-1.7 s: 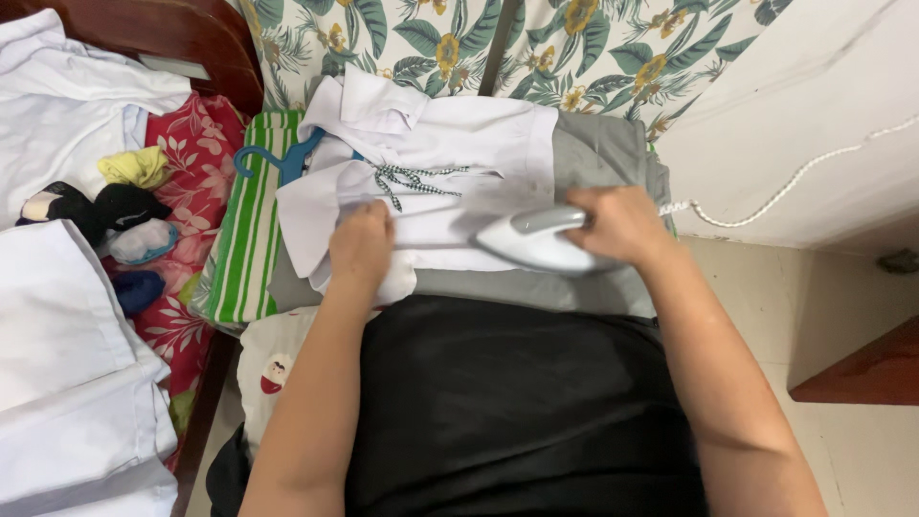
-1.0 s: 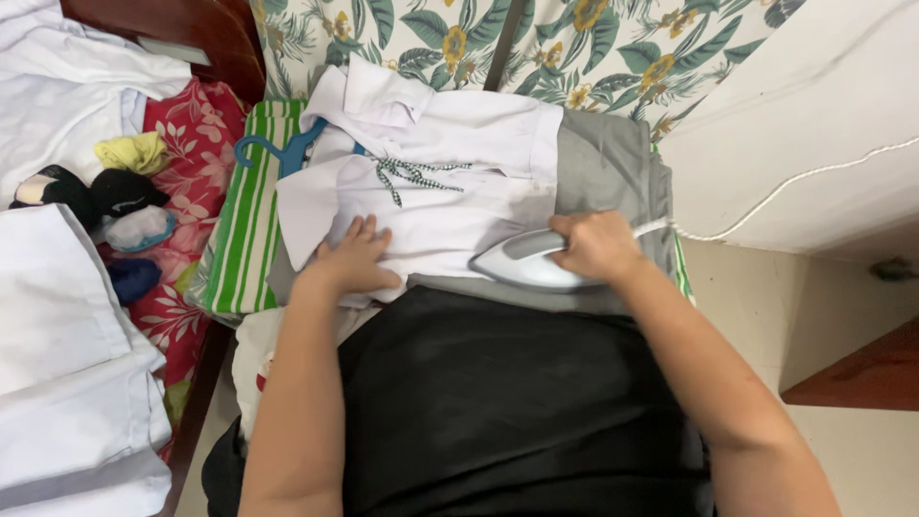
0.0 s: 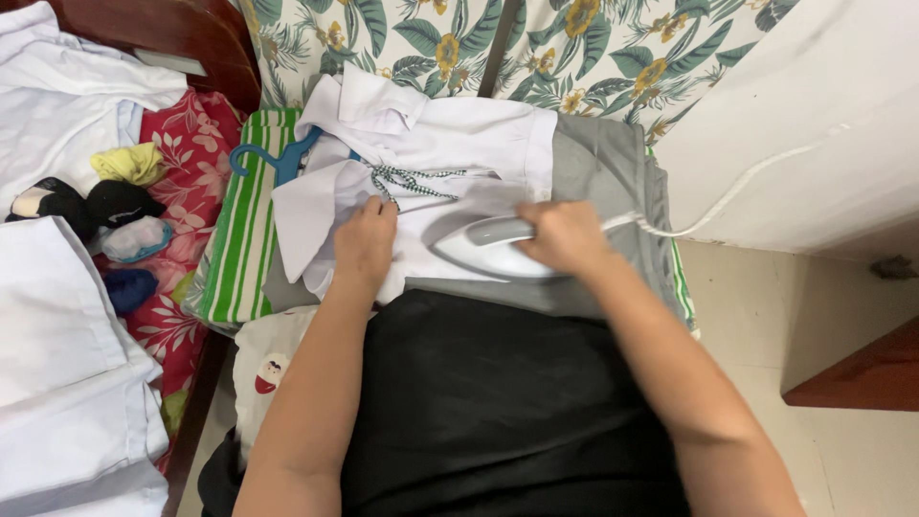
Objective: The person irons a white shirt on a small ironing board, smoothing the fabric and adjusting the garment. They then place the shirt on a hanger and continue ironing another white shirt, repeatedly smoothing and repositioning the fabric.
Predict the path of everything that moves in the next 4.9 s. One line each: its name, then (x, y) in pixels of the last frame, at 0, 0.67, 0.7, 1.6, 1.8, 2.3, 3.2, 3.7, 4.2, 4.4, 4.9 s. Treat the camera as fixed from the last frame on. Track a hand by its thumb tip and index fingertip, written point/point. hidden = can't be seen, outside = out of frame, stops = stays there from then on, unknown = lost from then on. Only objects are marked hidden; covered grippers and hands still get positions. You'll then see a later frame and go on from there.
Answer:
white and grey clothes iron: (505, 248) (461, 258) (458, 258) (482, 257) (494, 256) (505, 256) (503, 256) (477, 262) (479, 259) (513, 253) (548, 257)
left hand: (389, 223)/(389, 216) (386, 291)/(352, 240) (385, 290)/(350, 236) (382, 292)/(349, 221) (379, 278)/(352, 222) (395, 288)/(397, 281) (409, 275)/(375, 227) (412, 299)/(360, 226) stops
right hand: (522, 245)/(524, 221) (472, 253)/(476, 229) (469, 252)/(474, 228) (488, 253)/(497, 229) (502, 247)/(498, 226) (511, 262)/(508, 226) (502, 259)/(517, 228) (467, 273)/(496, 237) (466, 266)/(499, 234) (490, 256)/(529, 231) (533, 257)/(571, 234)

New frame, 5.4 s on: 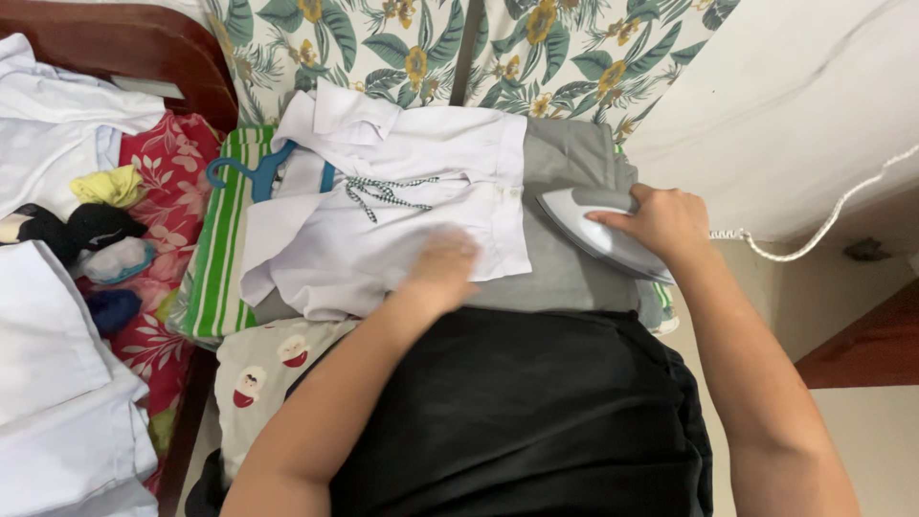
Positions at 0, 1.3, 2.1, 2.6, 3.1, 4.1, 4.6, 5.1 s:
white and grey clothes iron: (606, 231) (526, 239) (460, 215) (523, 218) (437, 239) (479, 261) (570, 230) (521, 259)
left hand: (467, 290)/(470, 244) (397, 224)/(388, 199) (343, 209)/(343, 182) (334, 208)/(339, 180) (325, 204)/(327, 178) (322, 201)/(319, 185) (419, 229)/(405, 195) (426, 302)/(407, 213)
right hand: (589, 222)/(636, 211) (504, 234)/(537, 211) (435, 217)/(473, 197) (491, 204)/(534, 193) (414, 236)/(455, 219) (463, 262)/(497, 235) (563, 230)/(598, 206) (510, 264)/(539, 235)

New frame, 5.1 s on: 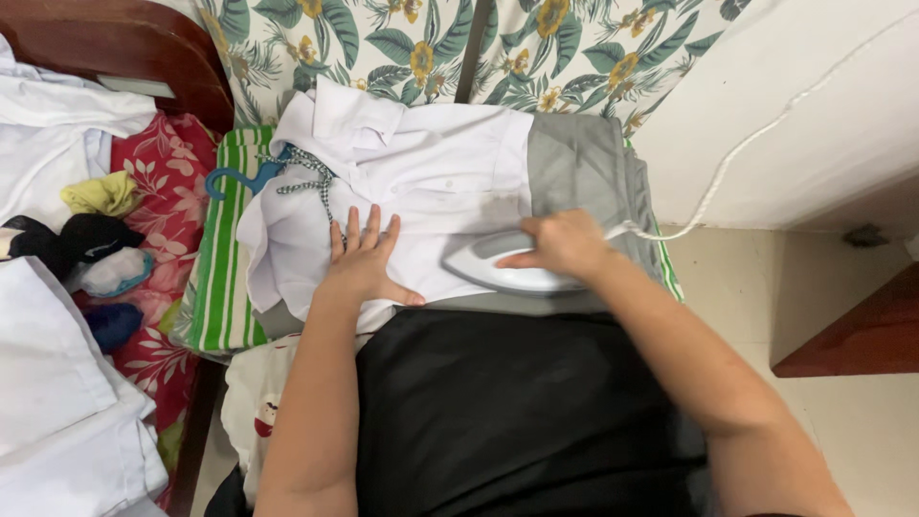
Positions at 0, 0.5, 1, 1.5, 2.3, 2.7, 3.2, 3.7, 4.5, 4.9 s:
white and grey clothes iron: (514, 263) (483, 262) (496, 252) (484, 261) (492, 262) (442, 263) (489, 261) (560, 257) (631, 223) (626, 223)
left hand: (417, 310)/(395, 217) (415, 311)/(393, 217) (417, 311)/(392, 216) (416, 305)/(388, 214) (331, 223)/(323, 197) (331, 224)/(325, 202) (330, 223)/(324, 202) (329, 221)/(321, 200) (544, 261)/(510, 218) (536, 260)/(523, 233)
right hand: (503, 269)/(532, 238) (472, 270)/(502, 239) (478, 254)/(518, 232) (476, 269)/(506, 237) (474, 271)/(509, 240) (427, 266)/(467, 243) (474, 272)/(501, 237) (540, 257)/(574, 231) (624, 207)/(667, 202) (620, 207)/(661, 206)

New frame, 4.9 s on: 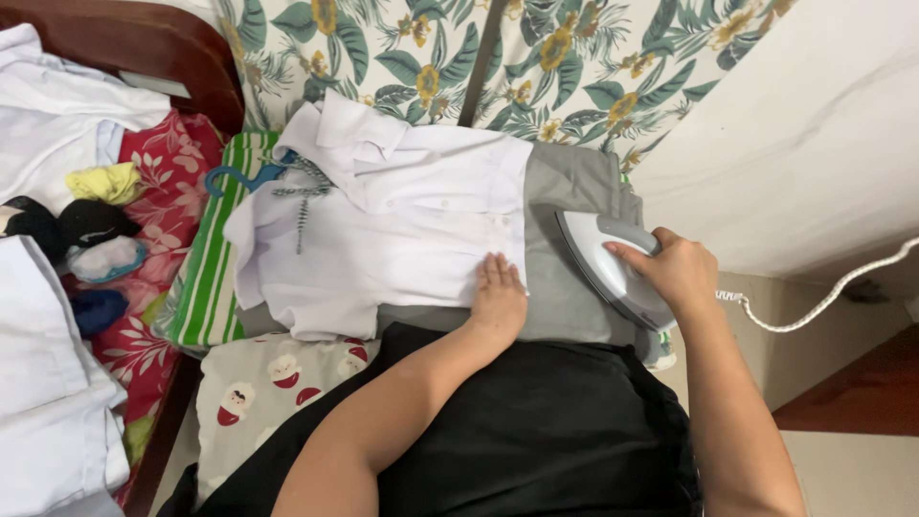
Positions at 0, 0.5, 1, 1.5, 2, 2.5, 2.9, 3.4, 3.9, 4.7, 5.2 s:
white and grey clothes iron: (615, 266) (521, 247) (466, 258) (433, 250) (408, 225) (479, 198) (567, 204) (536, 256) (546, 274) (624, 237) (639, 243)
left hand: (525, 294)/(515, 266) (394, 232)/(387, 230) (355, 247)/(346, 207) (334, 239)/(322, 204) (336, 240)/(322, 204) (326, 239)/(311, 230) (336, 252)/(312, 225) (379, 224)/(381, 204) (365, 224)/(355, 188) (504, 228)/(490, 217) (514, 230)/(510, 219)
right hand: (609, 250)/(650, 253) (509, 248)/(550, 226) (449, 257)/(490, 239) (423, 254)/(463, 232) (394, 219)/(438, 203) (484, 185)/(520, 173) (565, 183)/(613, 174) (529, 257)/(570, 241) (527, 269)/(568, 254) (616, 219)/(658, 231) (631, 220)/(668, 237)

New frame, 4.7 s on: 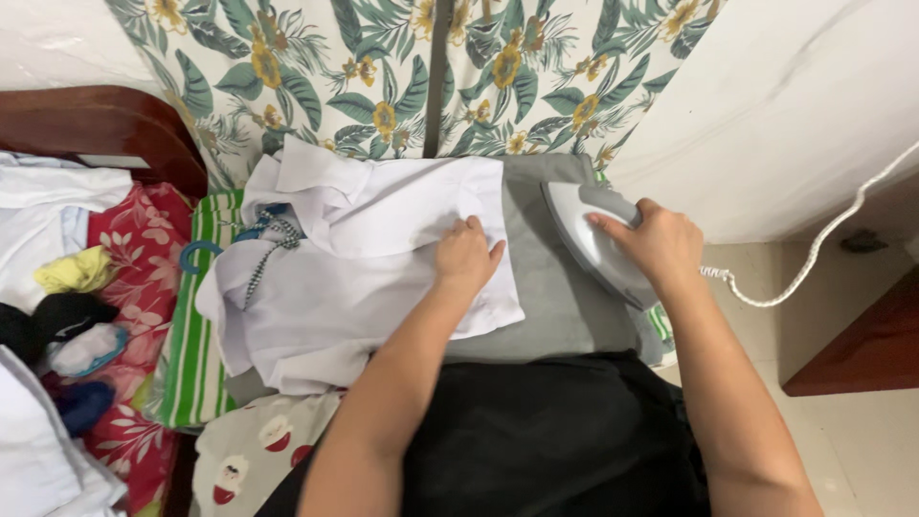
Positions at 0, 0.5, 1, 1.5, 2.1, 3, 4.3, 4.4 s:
white and grey clothes iron: (600, 240) (618, 243) (505, 242) (510, 232) (538, 223) (552, 192) (547, 225) (547, 225)
white blouse with checked ribbon and blue hanger: (366, 258) (369, 256) (374, 259) (369, 261) (374, 269) (349, 260) (342, 179) (340, 171)
left hand: (484, 244)/(468, 235) (495, 245)/(489, 234) (352, 266)/(359, 258) (334, 272)/(340, 267) (252, 275)/(231, 276) (204, 219)/(179, 206) outside outside
right hand: (591, 221)/(636, 226) (607, 219)/(649, 229) (487, 245)/(522, 224) (481, 226)/(517, 206) (538, 217)/(569, 207) (555, 219)/(606, 190) outside outside

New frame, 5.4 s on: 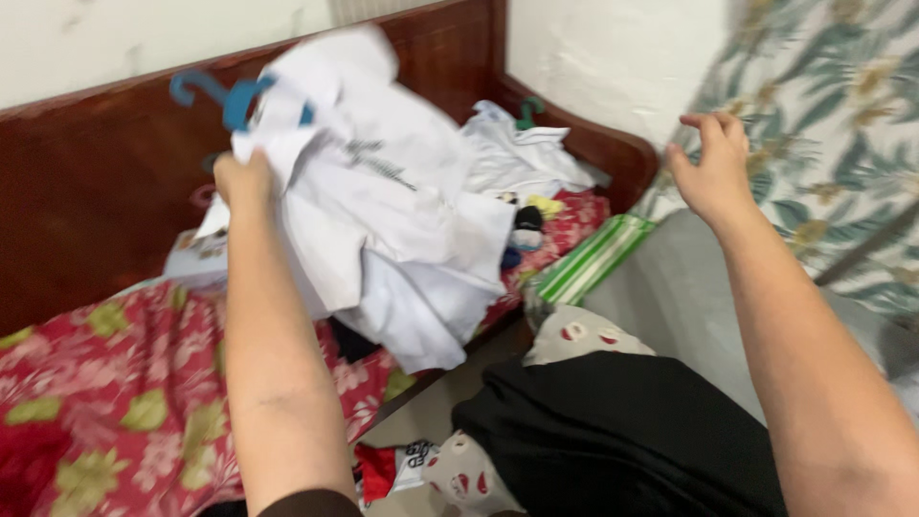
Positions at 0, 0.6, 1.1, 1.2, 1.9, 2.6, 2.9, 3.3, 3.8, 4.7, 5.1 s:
white blouse with checked ribbon and blue hanger: (370, 172) (344, 203) (355, 207) stops
white T-shirt with green hanger: (524, 161) (524, 161) (524, 161) (524, 161) (503, 163) (685, 192) (828, 214) (709, 337) (714, 345) (706, 343) (701, 307)
pale blue shirt with dark hanger: (478, 129) (478, 129) (478, 129) (478, 129) (478, 129) (478, 129) (478, 129) (478, 129) (478, 129) (504, 219) (475, 184)
left hand: (263, 152)/(252, 158) (303, 136)/(278, 105) (554, 215)/(545, 194) (562, 211)/(550, 194) (550, 141)/(552, 144) unknown
right hand: (673, 150)/(686, 121) (615, 211)/(621, 190) (611, 317)/(624, 280) (613, 320)/(622, 284) (609, 321)/(620, 295) (727, 291)/(677, 302) (808, 286)/(789, 272) (893, 380)/(907, 368) (610, 309)/(625, 302) (642, 277)/(651, 283) (752, 260)/(755, 261)

